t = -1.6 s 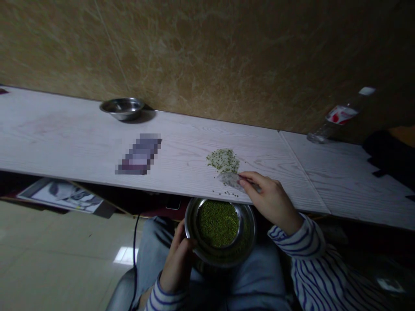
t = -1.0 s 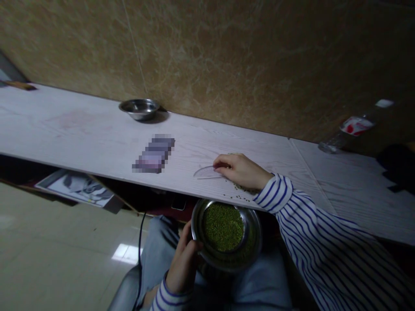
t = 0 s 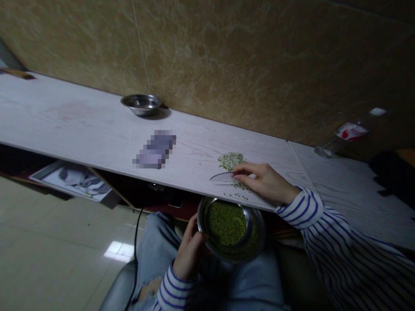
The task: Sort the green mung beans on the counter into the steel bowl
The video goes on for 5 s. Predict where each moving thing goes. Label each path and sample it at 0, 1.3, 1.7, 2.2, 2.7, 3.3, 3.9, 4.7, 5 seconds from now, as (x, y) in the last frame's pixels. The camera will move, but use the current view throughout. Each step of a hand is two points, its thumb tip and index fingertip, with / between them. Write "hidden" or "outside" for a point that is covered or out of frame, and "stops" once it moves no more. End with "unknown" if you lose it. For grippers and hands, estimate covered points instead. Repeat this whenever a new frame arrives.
clear plastic protractor: (224, 177) (221, 183) (228, 188) (229, 192) (242, 190) (265, 189) (263, 184) (246, 192) (241, 187)
left hand: (206, 233)/(205, 212) (206, 232)/(202, 212) (207, 232)/(205, 211) (210, 230)/(206, 209) (213, 232)/(210, 212) (214, 238)/(206, 219) (213, 236)/(205, 223) (212, 229)/(207, 211) (216, 230)/(212, 213)
right hand: (237, 176)/(230, 174) (234, 181)/(226, 180) (241, 187)/(232, 184) (241, 191)/(233, 188) (254, 192)/(245, 187) (275, 191)/(270, 185) (273, 187)/(269, 180) (256, 190)/(253, 187) (250, 186)/(247, 183)

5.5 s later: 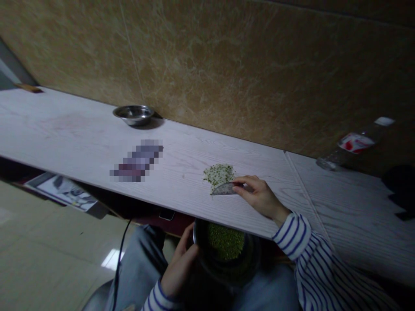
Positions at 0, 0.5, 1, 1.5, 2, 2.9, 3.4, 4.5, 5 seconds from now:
clear plastic protractor: (225, 188) (234, 177) (241, 171) (238, 179) (255, 182) (245, 185) (260, 191) (266, 206) (259, 213)
left hand: (203, 241)/(201, 221) (203, 240)/(200, 217) (206, 239)/(203, 217) (205, 240)/(203, 217) (205, 241)/(203, 217) (206, 239)/(204, 218) (205, 240)/(204, 219) (210, 244)/(208, 224) (210, 247)/(208, 224)
right hand: (235, 188)/(230, 183) (240, 178)/(238, 173) (245, 174)/(243, 167) (241, 181)/(241, 176) (257, 179)/(259, 175) (248, 186)/(249, 181) (265, 191)/(265, 186) (272, 209)/(272, 202) (266, 217)/(264, 210)

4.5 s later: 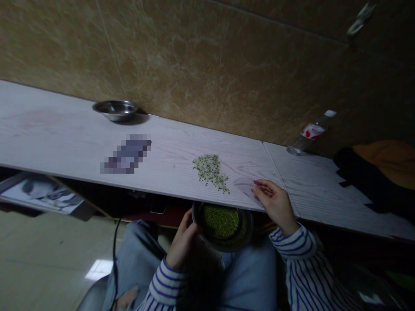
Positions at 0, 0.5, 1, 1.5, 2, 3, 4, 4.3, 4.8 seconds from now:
clear plastic protractor: (247, 187) (241, 193) (240, 191) (238, 190) (238, 188) (235, 190) (230, 184) stops
right hand: (251, 188)/(252, 183) (247, 194)/(246, 190) (246, 192)/(244, 187) (244, 192)/(242, 188) (243, 189)/(243, 184) (241, 191)/(239, 186) (237, 185)/(234, 180) stops

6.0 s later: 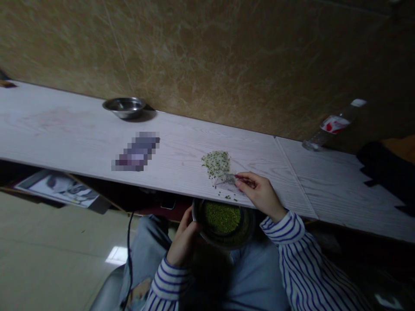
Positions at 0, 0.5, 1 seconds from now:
clear plastic protractor: (228, 181) (221, 184) (222, 193)
right hand: (235, 182)/(233, 177) (228, 182)/(224, 177) (229, 190)/(223, 185)

